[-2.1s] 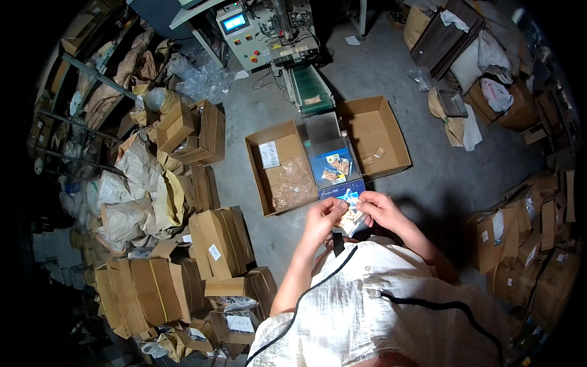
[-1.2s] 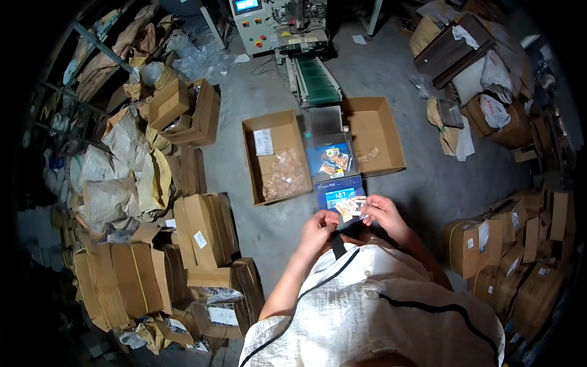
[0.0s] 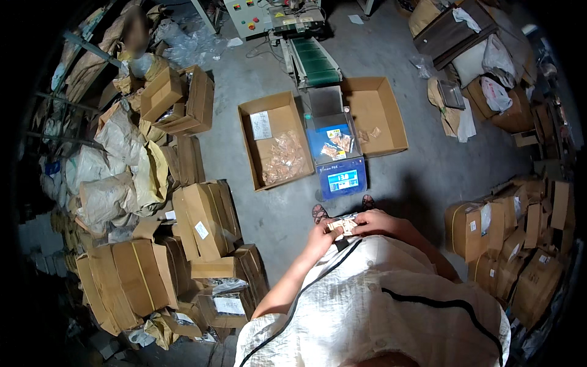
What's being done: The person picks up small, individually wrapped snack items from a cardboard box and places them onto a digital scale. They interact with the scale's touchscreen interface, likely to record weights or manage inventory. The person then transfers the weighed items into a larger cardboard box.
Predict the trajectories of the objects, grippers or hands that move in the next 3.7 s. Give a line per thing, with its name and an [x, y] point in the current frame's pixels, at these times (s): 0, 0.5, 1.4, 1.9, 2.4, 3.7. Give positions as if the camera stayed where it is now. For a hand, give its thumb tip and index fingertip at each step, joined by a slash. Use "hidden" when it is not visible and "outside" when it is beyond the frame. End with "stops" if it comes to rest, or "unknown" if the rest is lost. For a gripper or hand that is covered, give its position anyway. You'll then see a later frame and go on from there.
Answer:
clear packet of tan sticks: [342, 227] [343, 227] [350, 220] [380, 158] hidden [340, 156]
clear packet of tan sticks: [363, 137] [363, 137] [363, 137] [363, 137] [363, 139] [347, 156]
left hand: [341, 228]/[338, 223] [340, 229]/[340, 224] [344, 220]/[344, 215] [346, 216]/[341, 214] [410, 178]/[405, 172] [332, 154]/[330, 153]
right hand: [354, 232]/[360, 229] [352, 233]/[356, 229] [354, 219]/[356, 217] [389, 157]/[386, 158] [374, 143]/[370, 133] [344, 157]/[341, 152]

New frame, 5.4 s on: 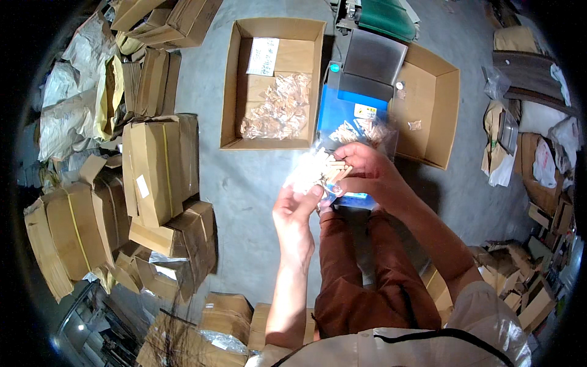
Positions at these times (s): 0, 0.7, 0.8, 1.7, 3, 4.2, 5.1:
clear packet of tan sticks: [321, 172] [340, 177] [339, 177] [342, 180] [341, 188] [348, 203] [343, 205]
left hand: [318, 187]/[310, 172] [338, 193]/[329, 172] [340, 193]/[330, 172] [339, 198]/[331, 176] [337, 203]/[332, 182] [344, 214]/[344, 195] [341, 219]/[342, 199]
right hand: [342, 187]/[335, 159] [356, 186]/[349, 159] [356, 187]/[350, 160] [356, 188]/[351, 163] [353, 174]/[350, 176] [348, 184]/[347, 174] [348, 201]/[343, 181]

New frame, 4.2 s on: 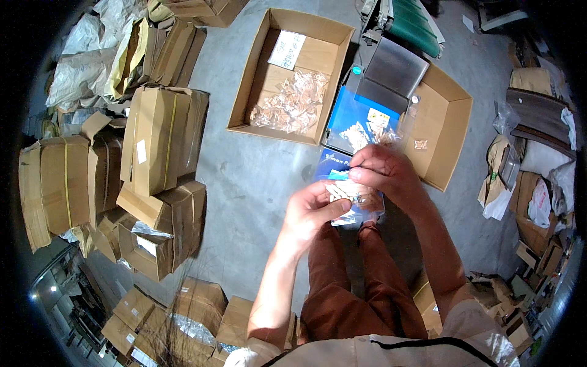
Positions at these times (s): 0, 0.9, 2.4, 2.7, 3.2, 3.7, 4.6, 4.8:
clear packet of tan sticks: [353, 195] [348, 196] [344, 189] [344, 189] [343, 190] [389, 113] hidden hidden
left hand: [348, 205]/[350, 186] [343, 209]/[347, 190] [340, 212]/[341, 184] [334, 199]/[340, 185] [327, 198]/[331, 181] [318, 232]/[312, 218] [357, 264]/[337, 251] [361, 262]/[339, 252]
right hand: [356, 175]/[356, 166] [353, 193]/[350, 172] [350, 195]/[350, 166] [349, 197]/[349, 168] [349, 192]/[348, 168] [400, 110]/[401, 102] [407, 116]/[404, 118] [399, 113]/[399, 117]

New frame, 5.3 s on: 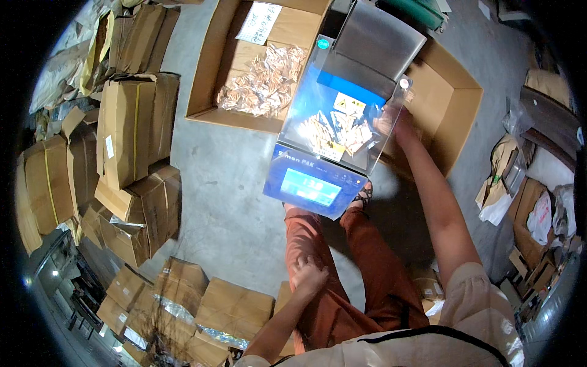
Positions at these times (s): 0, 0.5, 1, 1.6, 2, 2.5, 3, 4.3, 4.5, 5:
left hand: [326, 270]/[308, 257] [312, 270]/[302, 257] [297, 269]/[286, 251] stops
right hand: [387, 102]/[387, 110] [373, 202]/[370, 199] [328, 219]/[334, 202] [326, 217]/[336, 201] [318, 215]/[329, 196] [313, 211]/[322, 191] [298, 211]/[308, 190] [299, 212]/[313, 192] [301, 220]/[313, 200] [299, 213]/[310, 193]

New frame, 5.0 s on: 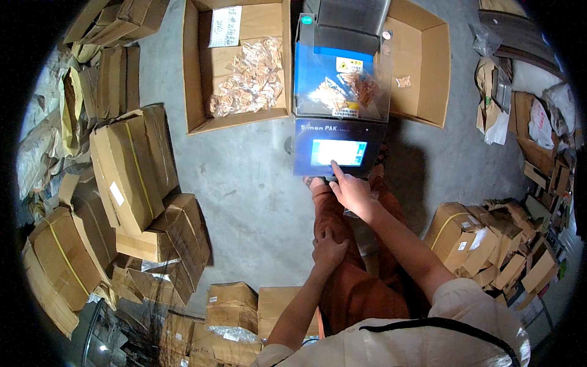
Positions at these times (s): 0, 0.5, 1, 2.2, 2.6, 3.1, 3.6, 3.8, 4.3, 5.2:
clear packet of tan sticks: hidden hidden hidden [361, 216] [368, 203] [372, 69] [365, 94] stops
clear packet of tan sticks: [404, 82] [404, 82] [404, 82] [404, 82] [404, 82] [404, 82] [404, 82] [398, 80] [405, 62] [395, 51]
left hand: [346, 242]/[325, 230] [346, 243]/[326, 229] [346, 243]/[325, 231] [351, 239]/[336, 220] [373, 220]/[366, 204] [366, 223]/[362, 216] [401, 209]/[392, 192] [389, 213]/[378, 200] [388, 216]/[379, 212] [379, 219]/[371, 212]
right hand: [333, 183]/[336, 160] [334, 178]/[338, 155] [344, 186]/[349, 164] [342, 193]/[338, 196] [367, 172]/[359, 174] [398, 70]/[388, 69] [415, 84]/[415, 78] [385, 98]/[388, 91] [409, 68]/[399, 65] [400, 47]/[390, 46]

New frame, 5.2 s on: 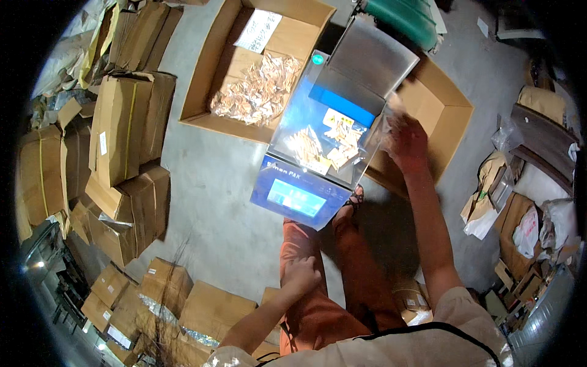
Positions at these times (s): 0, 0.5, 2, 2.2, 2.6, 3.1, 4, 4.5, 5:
clear packet of tan sticks: [390, 124] [367, 120] [384, 156] [397, 159] [352, 115] [397, 139] hidden hidden hidden
clear packet of tan sticks: [394, 104] [342, 73] hidden hidden hidden hidden hidden hidden hidden
clear packet of tan sticks: hidden hidden [373, 137] [394, 137] [323, 76] hidden hidden hidden hidden
clear packet of tan sticks: hidden hidden hidden hidden hidden hidden [401, 141] [413, 149] [383, 163]
left hand: [315, 270]/[312, 261] [314, 268]/[311, 258] [315, 270]/[313, 261] [314, 271]/[312, 265] [313, 267]/[310, 254] [313, 270]/[310, 258] [318, 272]/[314, 260] [320, 263]/[316, 242] [319, 267]/[314, 253]
right hand: [405, 119]/[395, 114] [356, 82]/[343, 95] [384, 136]/[377, 139] [401, 134]/[394, 136] [355, 74]/[342, 81] [413, 123]/[407, 119] [390, 150]/[388, 147] [410, 145]/[414, 144] [387, 154]/[386, 152]

